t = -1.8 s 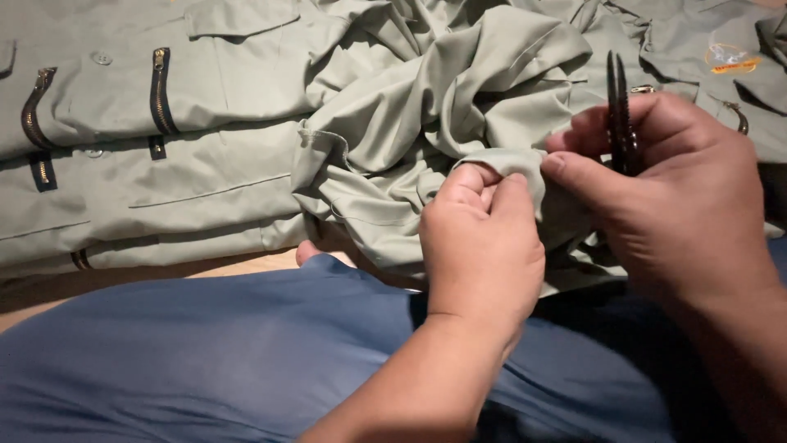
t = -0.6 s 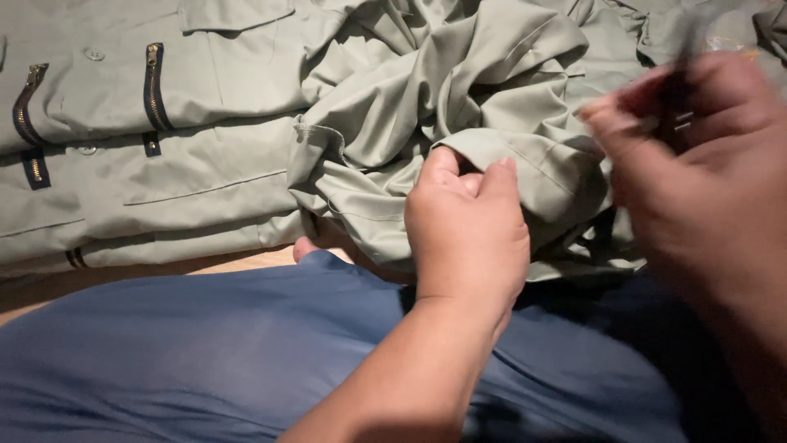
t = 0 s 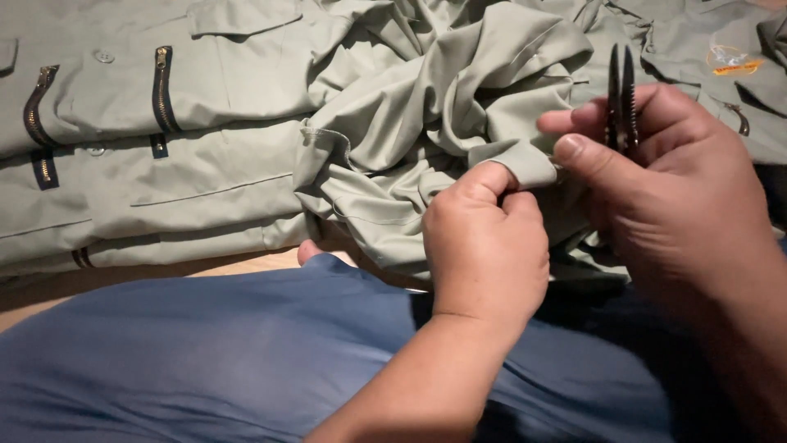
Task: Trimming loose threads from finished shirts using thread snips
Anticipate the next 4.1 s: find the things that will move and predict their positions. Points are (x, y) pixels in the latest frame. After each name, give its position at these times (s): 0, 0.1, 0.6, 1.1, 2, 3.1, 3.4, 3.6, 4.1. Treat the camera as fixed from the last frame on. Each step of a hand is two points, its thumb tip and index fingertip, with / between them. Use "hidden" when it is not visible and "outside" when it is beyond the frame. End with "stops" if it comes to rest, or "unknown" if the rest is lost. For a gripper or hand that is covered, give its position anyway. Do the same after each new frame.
black thread snips: (622, 108) (601, 119) (669, 108) (623, 124) (645, 147) (577, 197) (523, 132) (527, 140) (570, 154)
crumpled sage green shirt: (461, 148) (462, 146) (469, 152) (466, 146) (475, 163) (497, 150) (453, 141) (465, 170) (496, 178)
left hand: (513, 200)/(519, 216) (515, 200)/(517, 221) (568, 277)/(576, 281) (567, 170)/(551, 225) (339, 173)/(333, 188) (408, 201)/(408, 220) (483, 255)/(488, 248) (536, 295)/(538, 299) (426, 192)/(427, 171)
right hand: (562, 144)/(578, 122) (545, 162)/(563, 147) (585, 133)/(639, 137) (570, 162)/(597, 155) (589, 173)/(594, 156) (544, 205)/(542, 198) (484, 147)/(502, 93) (503, 167)/(506, 148) (551, 158)/(556, 150)

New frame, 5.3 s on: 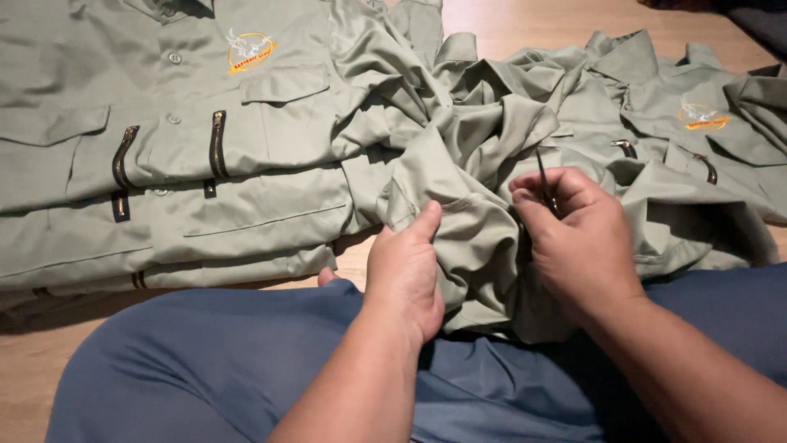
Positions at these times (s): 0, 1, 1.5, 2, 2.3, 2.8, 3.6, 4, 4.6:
black thread snips: (546, 191) (582, 179) (549, 193) (510, 245) (500, 263) (565, 201) (564, 205) (570, 202) (595, 178)
crumpled sage green shirt: (477, 215) (482, 214) (479, 206) (475, 214) (475, 216) (488, 217) (496, 223) (489, 223) (473, 224)
left hand: (435, 200)/(428, 191) (466, 222)/(461, 201) (547, 263)/(505, 297) (416, 201)/(428, 202) (416, 185)/(425, 198) (537, 264)/(523, 262) (493, 223)/(493, 210) (450, 210)/(445, 186) (329, 227)/(286, 205)
right hand: (518, 194)/(518, 191) (535, 196)/(553, 192) (518, 215)/(534, 196) (482, 267)/(495, 257) (480, 286)/(485, 274) (532, 205)/(545, 199) (522, 196)/(526, 204) (530, 186)/(532, 190) (570, 191)/(572, 175)

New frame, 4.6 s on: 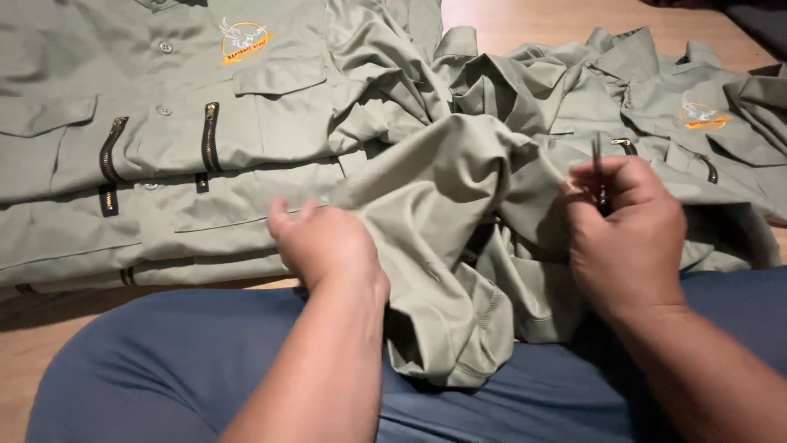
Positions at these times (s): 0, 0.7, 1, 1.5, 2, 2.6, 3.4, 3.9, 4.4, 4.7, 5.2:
black thread snips: (599, 176) (586, 180) (605, 171) (571, 194) (568, 186) (572, 187) (531, 205) (524, 208) (558, 191) (579, 180) (601, 178)
crumpled sage green shirt: (473, 221) (481, 230) (483, 231) (487, 230) (487, 228) (496, 223) (495, 242) (497, 243) (506, 232) (498, 234) (492, 231)
left hand: (325, 224)/(281, 201) (397, 210)/(399, 187) (372, 213)/(375, 190) (459, 192)/(449, 176) (437, 184)/(451, 205) (529, 226)/(506, 186) (487, 202)/(479, 201) (489, 213)/(481, 200) (490, 211)/(479, 206) (462, 182)/(450, 180) (414, 194)/(409, 161)
right hand: (572, 189)/(575, 173) (556, 200)/(554, 185) (568, 205)/(563, 188) (530, 195)/(540, 176) (524, 206)/(542, 192) (523, 200)/(539, 199) (522, 216)/(520, 184) (519, 215)/(516, 187) (560, 184)/(550, 168) (546, 189)/(546, 188) (565, 172)/(552, 190)

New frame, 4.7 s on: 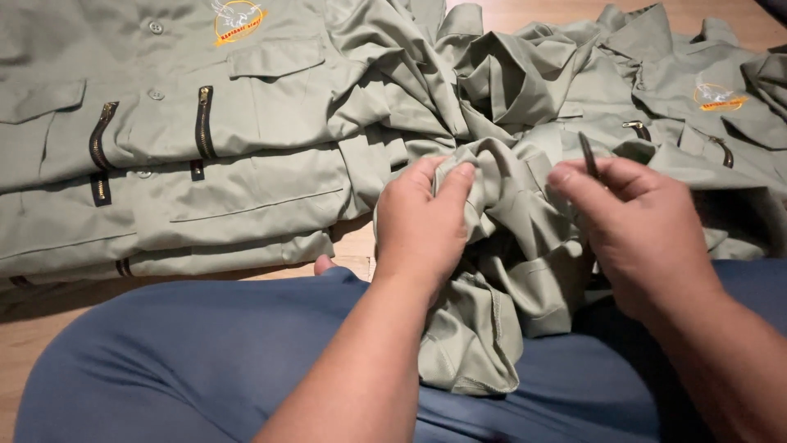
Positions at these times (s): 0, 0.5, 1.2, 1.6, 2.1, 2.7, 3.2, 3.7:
black thread snips: (590, 164) (613, 161) (644, 157) (632, 158) (572, 190) (596, 173) (629, 165) (611, 152)
crumpled sage green shirt: (504, 221) (498, 218) (519, 217) (524, 196) (509, 239) (521, 239) (499, 225) (489, 218)
left hand: (466, 167)/(453, 165) (416, 180)/(411, 145) (483, 187)/(492, 154) (542, 237)/(533, 237) (500, 186)/(517, 186) (488, 219)/(526, 164) (428, 191)/(426, 154) (381, 173)/(365, 180)
right hand: (556, 173)/(555, 172) (575, 155)/(560, 175) (604, 150)/(614, 167) (597, 150)/(602, 166) (526, 199)/(500, 173) (551, 173)/(551, 189) (576, 178)/(590, 166) (571, 168)/(575, 161)

